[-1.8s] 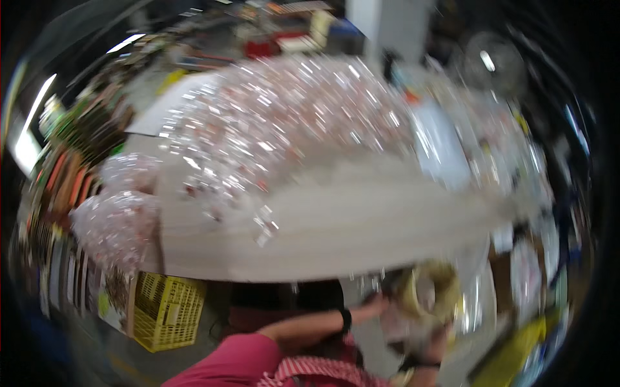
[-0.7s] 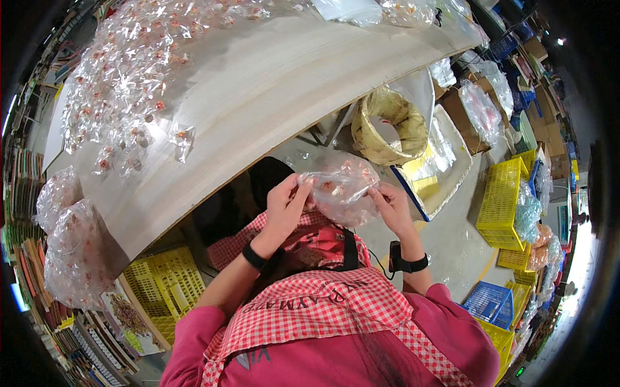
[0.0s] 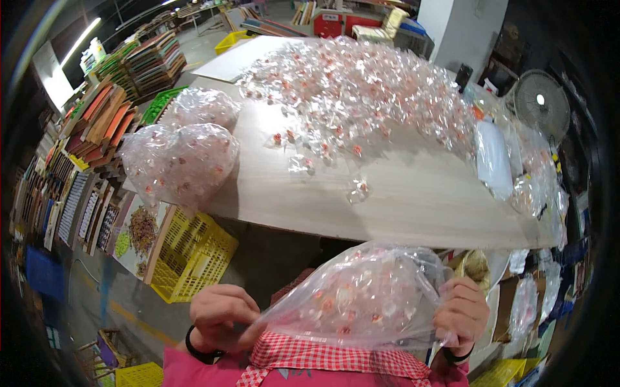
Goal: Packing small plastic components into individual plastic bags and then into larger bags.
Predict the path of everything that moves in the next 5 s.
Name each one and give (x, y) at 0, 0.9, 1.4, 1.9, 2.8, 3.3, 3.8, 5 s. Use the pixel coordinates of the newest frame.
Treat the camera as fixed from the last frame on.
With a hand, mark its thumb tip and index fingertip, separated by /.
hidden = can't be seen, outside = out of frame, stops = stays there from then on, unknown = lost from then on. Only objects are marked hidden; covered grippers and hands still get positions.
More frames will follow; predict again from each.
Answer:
clear bag filled with packets: (360, 296) (339, 277) (333, 268) (319, 269) (324, 273) (336, 265) (347, 264) (336, 285)
left hand: (270, 317)/(257, 321) (269, 284)/(276, 261) (270, 269)/(267, 263) (268, 301)/(252, 224) (317, 295)/(307, 277) (311, 285)/(311, 270) (331, 276)/(330, 260) (312, 279)/(315, 279)
right hand: (426, 327)/(431, 314) (431, 274)/(439, 269) (412, 279)/(436, 237) (369, 248)/(353, 258) (315, 278)/(323, 250) (314, 284)/(319, 263) (307, 253)/(316, 250) (331, 275)/(324, 276)

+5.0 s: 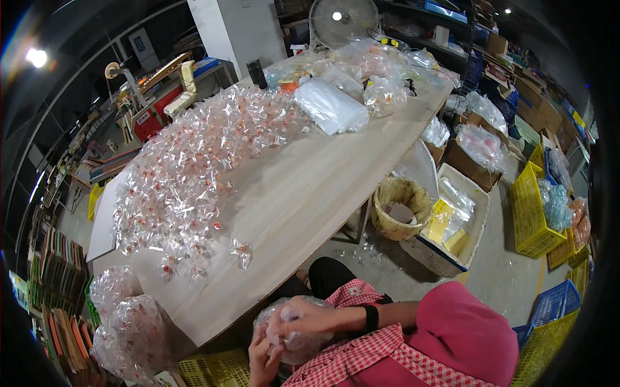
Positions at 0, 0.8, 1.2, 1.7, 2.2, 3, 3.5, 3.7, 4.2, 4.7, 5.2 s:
clear bag filled with packets: (295, 331) (294, 332) (287, 327) (290, 335) (289, 334) (280, 343) (281, 336) (279, 336) (282, 342) (286, 336) (259, 349)
left hand: (277, 343)/(284, 338) (281, 332)/(284, 323) (278, 336)/(284, 330) (282, 348)/(286, 343) (278, 354)/(272, 362) (300, 331)/(300, 330) (286, 334)/(290, 327) (290, 341)/(289, 331) (279, 337)/(277, 330) (286, 355)/(284, 349) (227, 336)/(228, 321)
right hand: (275, 335)/(275, 337) (270, 356)/(254, 347) (305, 347)/(301, 341) (277, 334)/(256, 329) (308, 307)/(302, 308) (285, 330)/(271, 331) (299, 326)/(294, 328) (298, 326)/(291, 326) (282, 325)/(263, 317) (292, 315)/(285, 314) (290, 271)/(281, 265)

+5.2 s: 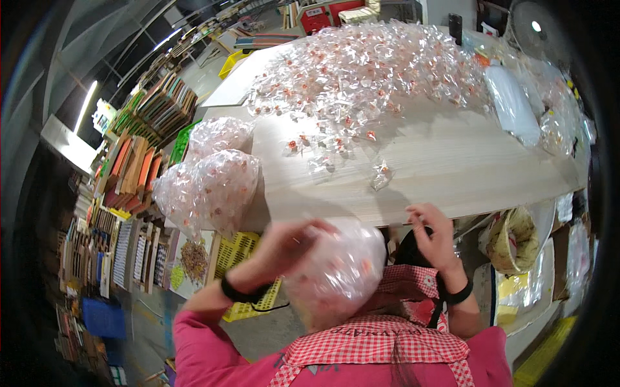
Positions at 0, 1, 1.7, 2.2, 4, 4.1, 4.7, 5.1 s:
clear bag filled with packets: (335, 271) (244, 89) (290, 62) (237, 63) (230, 109) stops
empty clear plastic bag: hidden hidden hidden hidden (507, 108) (507, 107) (517, 105) (532, 94)
left hand: (318, 240)/(329, 227) (242, 78)/(238, 80) (262, 35)/(259, 39) (199, 53)/(202, 57) (378, 230)/(378, 219) (376, 230)/(376, 219) (386, 221)/(386, 215) (386, 220)/(384, 217)
right hand: (413, 220)/(410, 209) (428, 219)/(424, 204) (420, 210)/(419, 197) (419, 210)/(417, 196) (518, 119)/(529, 116) (515, 117)/(528, 115) (535, 94)/(538, 99) (546, 83)/(545, 88)

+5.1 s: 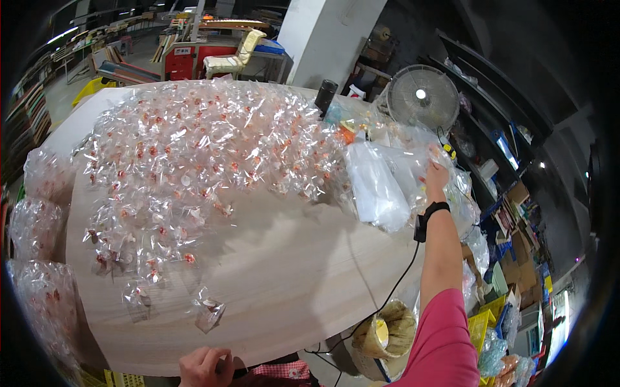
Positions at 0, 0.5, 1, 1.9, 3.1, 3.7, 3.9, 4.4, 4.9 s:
empty clear plastic bag: (405, 169) (430, 151) (467, 230) (361, 385) (340, 365) (362, 365) (361, 367) (370, 369) (364, 365)
left hand: (229, 355)/(226, 354) (230, 358)/(228, 355) (279, 373)/(267, 360) outside (309, 365)/(310, 363) (347, 377)/(344, 371) (347, 379)/(347, 374) (372, 363)/(362, 362) (368, 357)/(360, 360)
right hand: (428, 159)/(424, 163) (467, 121)/(463, 118) (535, 182)/(519, 205) (418, 381)/(411, 385) (367, 378)/(368, 376) (359, 381)/(361, 374) (360, 379)/(361, 375) (385, 361)/(383, 359) (383, 354)/(381, 351)

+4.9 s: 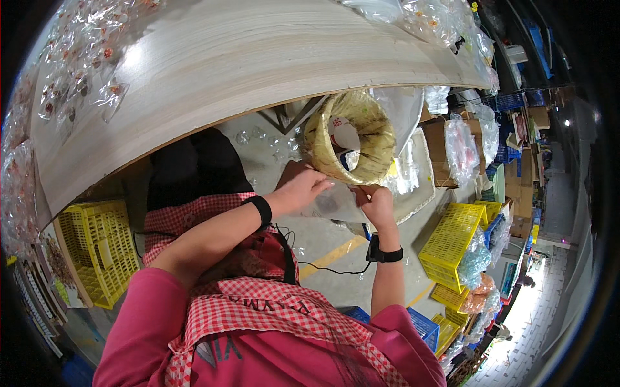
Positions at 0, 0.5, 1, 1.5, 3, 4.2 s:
empty clear plastic bag: (329, 198) (332, 193) (334, 178) (329, 169) (285, 150) hidden
left hand: (333, 186)/(324, 190) (306, 156)/(290, 153) (318, 155)/(329, 111) (312, 141)/(307, 138) (237, 154)/(250, 157) (212, 40)/outside
right hand: (356, 190)/(354, 185) (377, 174)/(381, 166) (392, 126)/(377, 127) (386, 136)/(379, 133) (377, 48)/(378, 24) outside

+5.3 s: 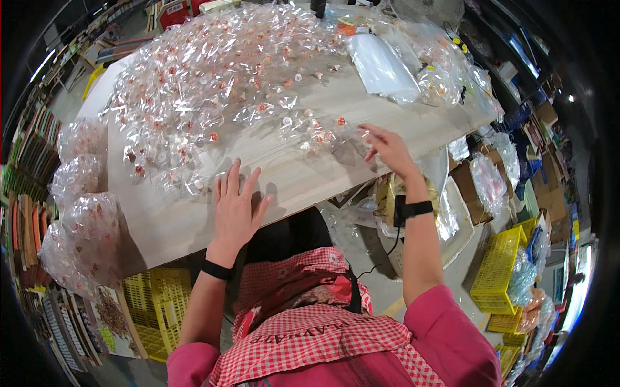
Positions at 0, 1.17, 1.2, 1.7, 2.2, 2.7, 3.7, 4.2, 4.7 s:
small packets of orange parts: (331, 133) (331, 133) (331, 133) (356, 133) (398, 188) hidden hidden hidden hidden
small packet with white part: (306, 147) (306, 147) (306, 147) (306, 147) (306, 147) (306, 147) (307, 159) (406, 169) hidden
left hand: (266, 198)/(256, 171) (268, 199)/(264, 180) (267, 199)/(263, 180) (267, 194)/(265, 174) (267, 195)/(264, 175) (272, 195)/(268, 175) (271, 193)/(268, 175) (271, 194)/(268, 175) (273, 200)/(271, 180)
right hand: (370, 136)/(362, 125) (386, 112)/(390, 108) (379, 112)/(385, 105) (356, 145)/(362, 133) (405, 191)/(411, 178) (321, 122)/(320, 103) (321, 157)/(317, 150) (409, 175)/(409, 167) (356, 89)/(362, 69)

